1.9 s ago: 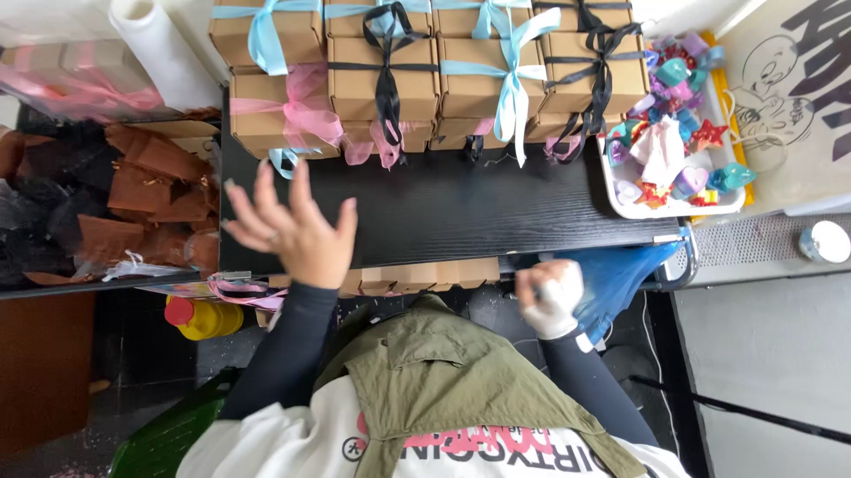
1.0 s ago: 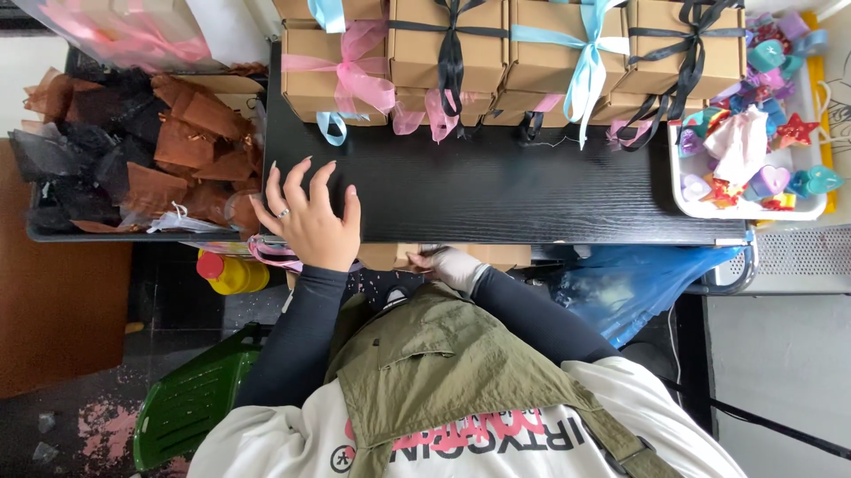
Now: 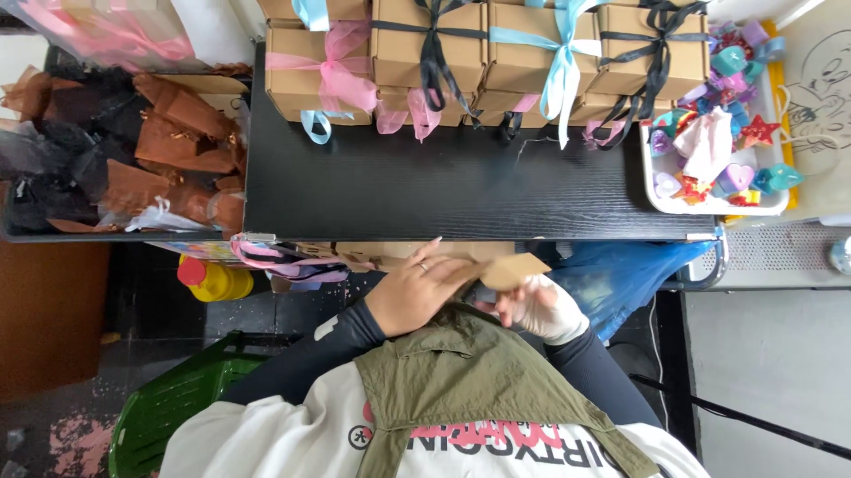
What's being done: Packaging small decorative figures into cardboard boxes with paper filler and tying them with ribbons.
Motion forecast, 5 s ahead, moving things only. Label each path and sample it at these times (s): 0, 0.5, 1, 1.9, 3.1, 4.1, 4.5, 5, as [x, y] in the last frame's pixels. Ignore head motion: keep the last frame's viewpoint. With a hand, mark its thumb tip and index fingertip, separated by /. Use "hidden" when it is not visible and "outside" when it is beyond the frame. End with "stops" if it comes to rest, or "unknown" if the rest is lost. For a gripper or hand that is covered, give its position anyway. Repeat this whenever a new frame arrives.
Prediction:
small hinged cardboard box: [489, 275] [459, 153] [478, 148] stops
clump of shredded paper filler: hidden hidden hidden hidden [632, 269] [653, 260] [676, 262] [585, 266]
blue plastic bag: [614, 279] [614, 279] [614, 279] [648, 270] [621, 265] [617, 258] [626, 257] [668, 251]
left hand: [447, 293]/[462, 277] [423, 171]/[433, 140] [487, 277]/[494, 274] [554, 282]/[550, 280] [535, 286]/[534, 268] [534, 278]/[542, 269] [528, 278]/[540, 254] [544, 282]/[547, 270]
right hand: [535, 281]/[499, 271] [632, 260]/[644, 264] [582, 273]/[574, 281] [555, 287]/[555, 276] [654, 261]/[642, 266] [655, 258]/[648, 263] [698, 281]/[673, 261] [581, 265]/[591, 263]

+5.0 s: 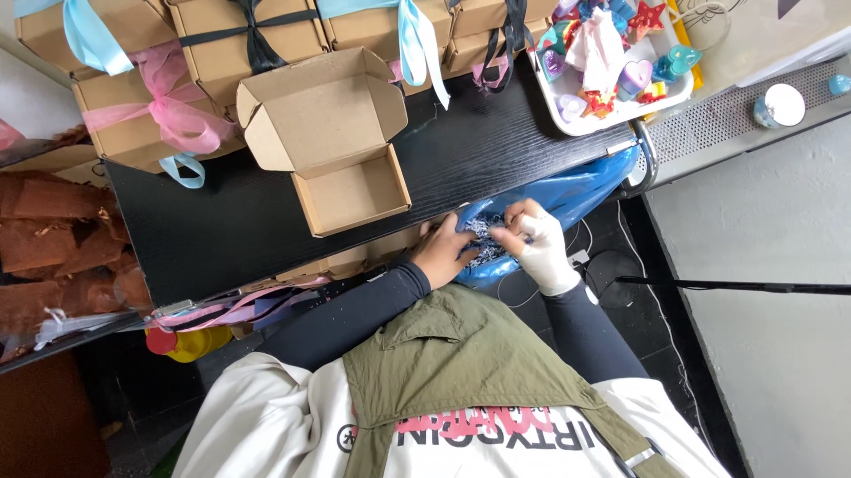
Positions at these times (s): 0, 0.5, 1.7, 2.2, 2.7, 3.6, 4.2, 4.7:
clump of shredded paper filler: [503, 231] [553, 218] [509, 266] [407, 247] [387, 235] [347, 209] [348, 194] [337, 178]
blue plastic bag: [565, 199] [535, 206] [546, 226] stops
left hand: [478, 254]/[479, 240] [475, 251]/[467, 251] [481, 271]/[486, 265] [387, 181]/[431, 174] [374, 209]/[412, 191] [349, 202]/[363, 189] [348, 247]/[327, 232] [365, 237]/[344, 205]
right hand: [497, 232]/[509, 225] [558, 224]/[550, 219] [494, 253]/[497, 230] [399, 270]/[381, 218] [418, 198]/[415, 168] [387, 255]/[393, 165] [379, 236]/[375, 199] [365, 245]/[355, 190]

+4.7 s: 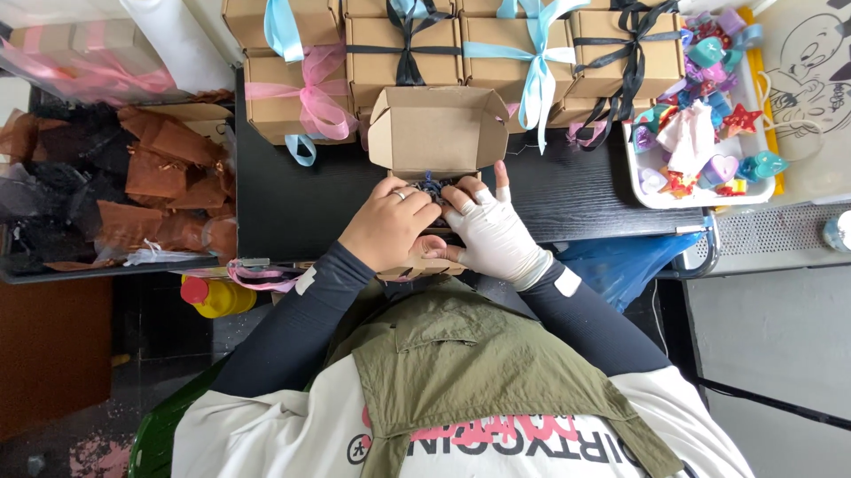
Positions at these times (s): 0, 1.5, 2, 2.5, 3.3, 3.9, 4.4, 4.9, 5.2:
clump of shredded paper filler: [432, 190] [446, 203] [457, 204] stops
pale pink wiping cloth: [689, 138] [689, 138] [689, 138] [696, 135] hidden hidden [787, 143] [600, 200] [570, 239]
purple star figure with red and teal top: hidden hidden hidden hidden [687, 158] [686, 151] [725, 128] [561, 221] [517, 230]
left hand: [446, 248]/[432, 215] [444, 239]/[412, 213] [432, 231]/[412, 201] [431, 244]/[411, 210] [425, 236]/[411, 207] [425, 237]/[411, 208] [423, 237]/[407, 208] [541, 260]/[558, 220] [517, 251]/[521, 217]
right hand: [438, 255]/[443, 204] [457, 250]/[476, 216] [473, 250]/[490, 224] [683, 152]/[725, 127] [775, 153]/[778, 157] [670, 162]/[727, 157] [704, 148]/[730, 155] [573, 226]/[558, 222] [556, 264]/[553, 228]

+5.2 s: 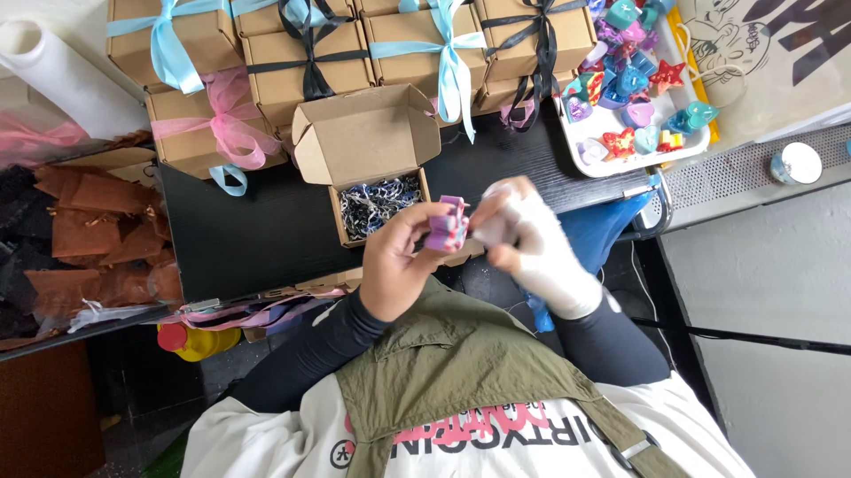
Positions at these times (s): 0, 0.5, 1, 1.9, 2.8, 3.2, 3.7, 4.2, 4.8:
pale pink wiping cloth: [489, 226] [448, 223] [469, 245] [462, 246] [450, 310] [461, 265] [489, 241] [431, 249] hidden
purple star figure with red and teal top: [447, 224] [436, 249] [448, 268] [430, 245] [424, 264] [432, 254] [441, 259] [407, 231] [290, 251]
left hand: [452, 245]/[447, 210] [413, 247]/[430, 191] [442, 269]/[451, 227] [439, 261]/[431, 213] [449, 279]/[416, 238] [442, 309]/[421, 236] [466, 289]/[432, 240] [387, 256]/[442, 224] [317, 267]/[296, 221]
right hand: [485, 253]/[482, 215] [467, 251]/[458, 208] [469, 263]/[466, 236] [457, 260]/[487, 253] [468, 310]/[486, 304] [447, 277]/[474, 256] [476, 241]/[504, 234] [440, 273]/[413, 265] [610, 163]/[608, 141]

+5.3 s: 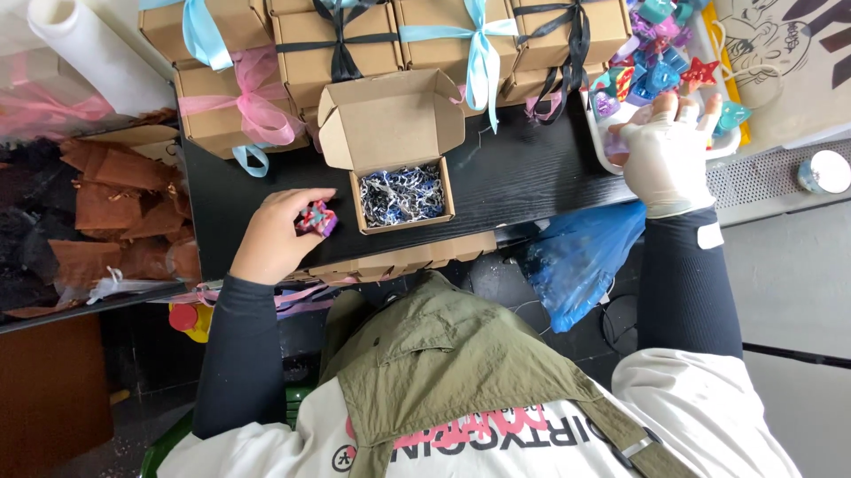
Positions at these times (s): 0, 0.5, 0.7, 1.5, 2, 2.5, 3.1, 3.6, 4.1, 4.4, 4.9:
pale pink wiping cloth: hidden [645, 137] [537, 210] [492, 246] [472, 238] [456, 258] [473, 246] [476, 297] [484, 264] hidden hidden
lavender heart figure: [617, 141] [656, 126] [577, 185] [446, 260] [458, 266] [436, 267] [463, 287] [471, 280] [437, 266] [318, 240] [273, 242]
left hand: [318, 232]/[325, 189] [310, 235]/[317, 183] [341, 218]/[324, 165] [464, 267]/[433, 197] [470, 271]/[439, 201] [460, 268]/[447, 220] [478, 305]/[478, 254] [474, 329]/[486, 261] [449, 289]/[444, 239] [339, 253]/[314, 211] [290, 250]/[269, 227]
right hand: [622, 148]/[622, 135] [653, 135]/[651, 115] [596, 188]/[560, 179] [508, 227]/[477, 207] [472, 259]/[475, 228] [464, 265]/[468, 268] [502, 243]/[481, 216] [484, 291]/[454, 280] [491, 272]/[496, 278] [660, 149]/[677, 128] [664, 152]/[695, 97]

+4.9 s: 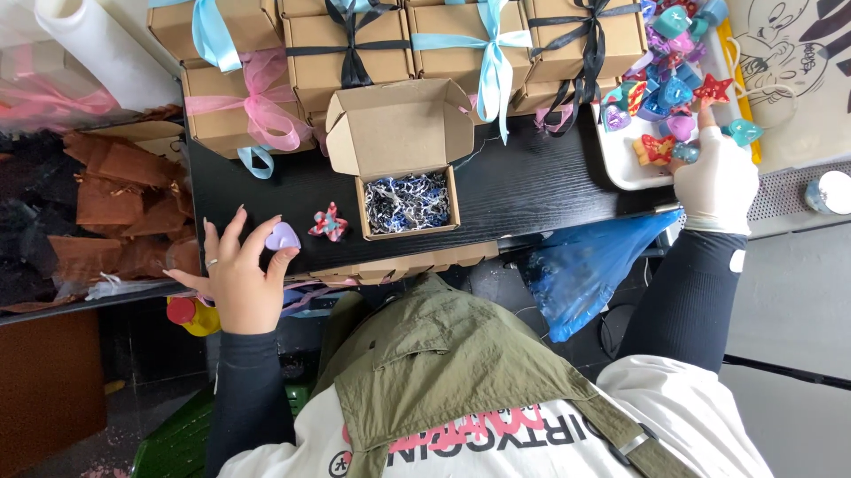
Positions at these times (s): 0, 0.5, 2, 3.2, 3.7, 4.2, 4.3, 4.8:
lavender heart figure: [282, 238] [283, 219] stops
brown organza pouch: [130, 163] [130, 163] [130, 163] [81, 192] [93, 166] [93, 166] [93, 166] hidden
small clear plastic bag: hidden hidden hidden hidden [177, 164] [180, 166] [187, 165] [130, 146]
left hand: [298, 247]/[278, 222] [297, 231]/[276, 200] [134, 213]/[130, 177] [63, 218]/[57, 229] [172, 181]/[174, 183] [170, 172]/[158, 159] [174, 175]/[166, 158] [110, 154]/[100, 149]
right hand: [674, 164]/[708, 111] [637, 167]/[684, 127] [521, 167]/[518, 176] [515, 160]/[514, 172] stops

